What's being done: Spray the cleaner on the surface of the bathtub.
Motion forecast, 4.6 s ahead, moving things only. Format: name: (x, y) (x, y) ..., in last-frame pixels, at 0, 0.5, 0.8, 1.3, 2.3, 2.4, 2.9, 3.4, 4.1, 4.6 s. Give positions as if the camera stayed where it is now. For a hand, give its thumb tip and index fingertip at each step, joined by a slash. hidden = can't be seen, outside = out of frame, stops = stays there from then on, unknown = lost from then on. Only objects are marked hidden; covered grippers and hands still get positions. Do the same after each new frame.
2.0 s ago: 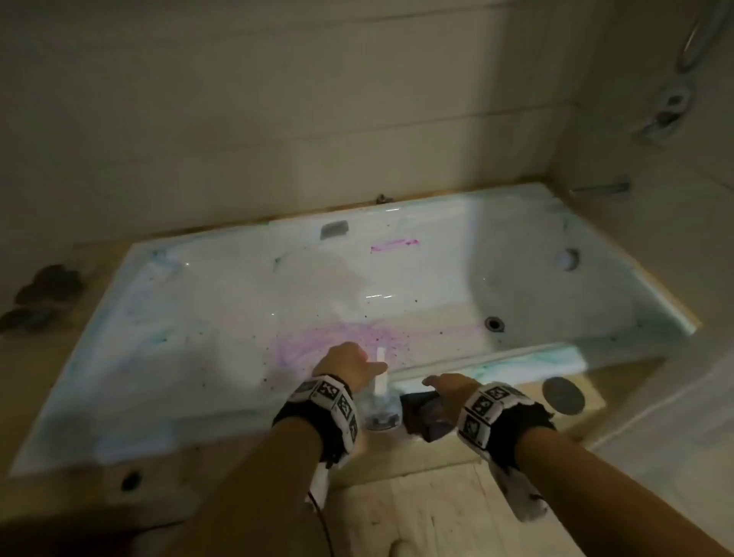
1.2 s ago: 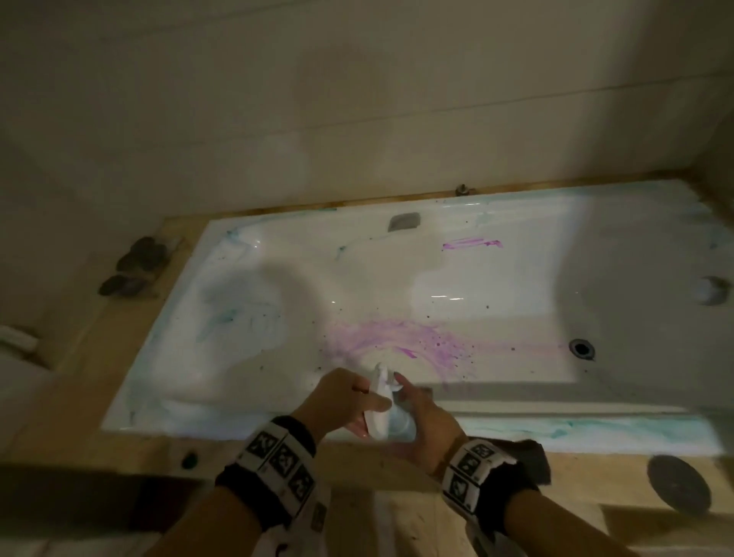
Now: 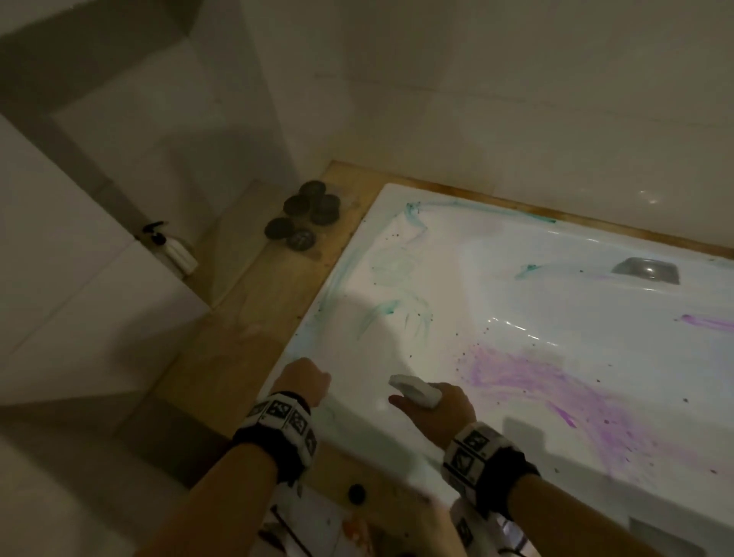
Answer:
clear spray bottle with white trigger head: (427, 404) (373, 376) (372, 372) (383, 366) (358, 378) (357, 379) (386, 356) (382, 317) (392, 292) (399, 280)
left hand: (323, 375)/(317, 391) (289, 376)/(287, 381) (292, 376)/(294, 383) (300, 389)/(303, 379) (317, 421)/(291, 374) (317, 422)/(291, 374) (322, 373)/(301, 357) (324, 366)/(299, 344) (332, 333)/(325, 304) (327, 323)/(326, 303)
right hand: (391, 396)/(408, 402) (342, 374)/(359, 375) (344, 367)/(362, 372) (350, 370)/(364, 363) (333, 382)/(344, 379) (334, 379)/(346, 380) (357, 361)/(364, 355) (352, 308)/(361, 309) (364, 283)/(370, 282) (373, 269)/(383, 272)

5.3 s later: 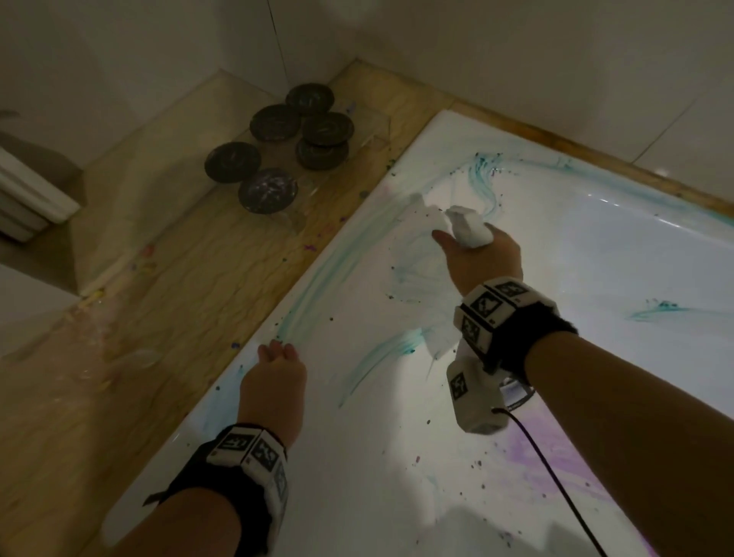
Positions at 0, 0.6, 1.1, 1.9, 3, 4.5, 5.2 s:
clear spray bottle with white trigger head: (479, 264) (510, 237) (555, 235) (540, 290) (506, 396) outside outside
left hand: (289, 381)/(288, 328) (290, 379)/(289, 327) (290, 379)/(289, 328) (295, 376)/(291, 325) (298, 385)/(289, 332) outside/(223, 502) outside
right hand: (437, 224)/(456, 233) (477, 181)/(497, 196) (526, 169)/(551, 186) (507, 199)/(524, 220) (452, 329)/(462, 346) outside outside

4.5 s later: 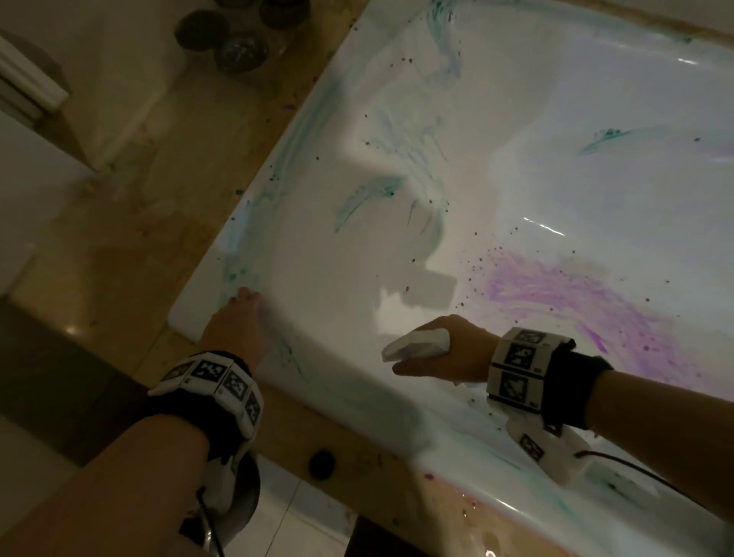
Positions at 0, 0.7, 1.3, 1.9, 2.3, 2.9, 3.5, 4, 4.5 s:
clear spray bottle with white trigger head: (434, 351) (613, 390) (665, 442) (651, 511) outside outside outside outside outside
left hand: (256, 320)/(256, 293) (471, 401)/(471, 309) (692, 491)/(680, 459) outside outside outside outside outside outside
right hand: (392, 361)/(388, 349) (569, 292)/(579, 251) outside outside/(584, 512) outside outside outside outside outside

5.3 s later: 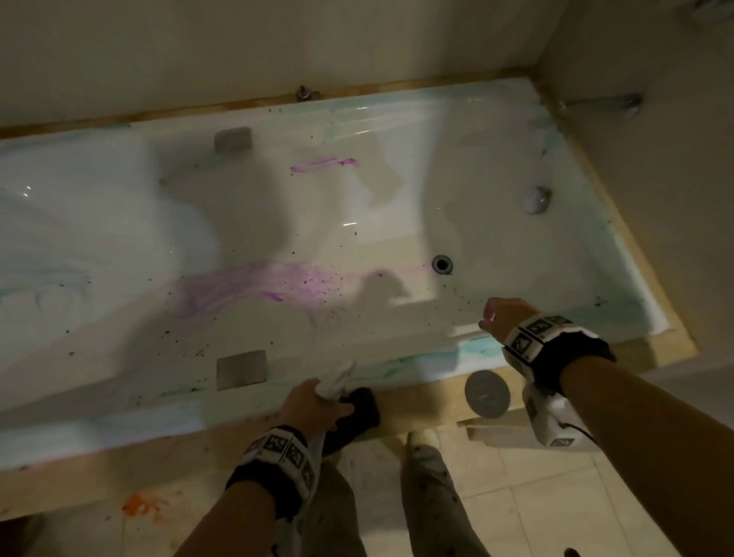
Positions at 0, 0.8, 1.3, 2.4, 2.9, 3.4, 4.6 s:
clear spray bottle with white trigger head: (327, 408) (451, 394) (488, 374) (538, 355) (528, 316) (526, 304) (471, 129)
left hand: (351, 403)/(337, 404) (482, 391)/(473, 386) (514, 369)/(501, 372) (556, 309)/(543, 317) (561, 309)/(491, 290) (536, 364)/(496, 341) (354, 211)/(352, 204)
right hand: (478, 319)/(487, 313) (544, 360)/(532, 334) (557, 364)/(543, 335) (564, 393)/(544, 364) (532, 334)/(523, 317) (522, 243)/(526, 238) (442, 99)/(446, 107)

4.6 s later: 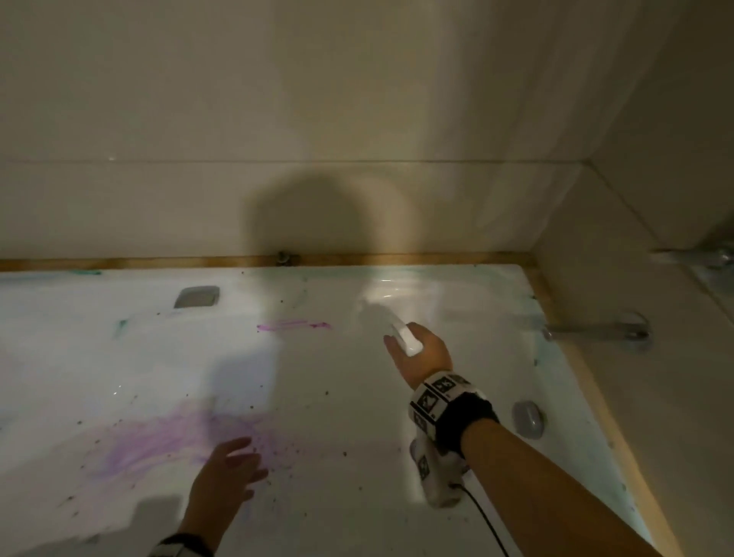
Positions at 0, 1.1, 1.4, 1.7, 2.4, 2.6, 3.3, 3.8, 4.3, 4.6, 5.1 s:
clear spray bottle with white trigger head: (419, 373) (496, 325) (512, 339) (524, 358) (566, 423) (588, 447) outside outside outside outside outside
left hand: (255, 462)/(257, 447) (291, 365)/(299, 355) (299, 369)/(307, 360) (302, 372)/(309, 362) (324, 397)/(335, 387) (334, 408)/(345, 397) outside outside outside stops
right hand: (386, 333)/(392, 339) (481, 265)/(493, 285) (495, 276)/(505, 296) (502, 301)/(516, 315) (533, 359)/(543, 383) (549, 375)/(563, 392) (619, 478)/(632, 500) outside outside outside outside

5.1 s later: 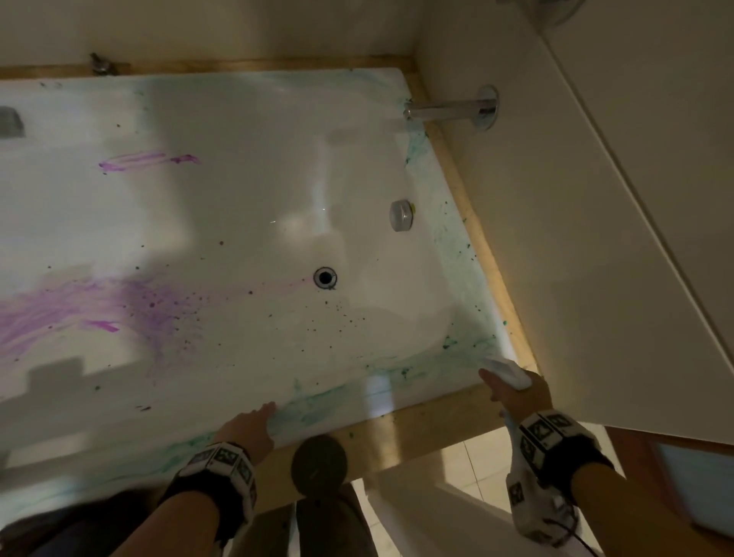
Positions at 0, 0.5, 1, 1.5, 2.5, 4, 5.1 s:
clear spray bottle with white trigger head: (522, 431) (464, 415) (396, 421) (335, 407) (364, 312) outside outside
left hand: (270, 429)/(272, 390) (269, 428)/(270, 396) (243, 432)/(246, 404) (230, 431)/(236, 406) (221, 425)/(230, 406) outside outside
right hand: (476, 368)/(493, 381) (422, 395)/(425, 389) (357, 413)/(368, 408) (289, 412)/(318, 409) (336, 310)/(356, 315) outside outside

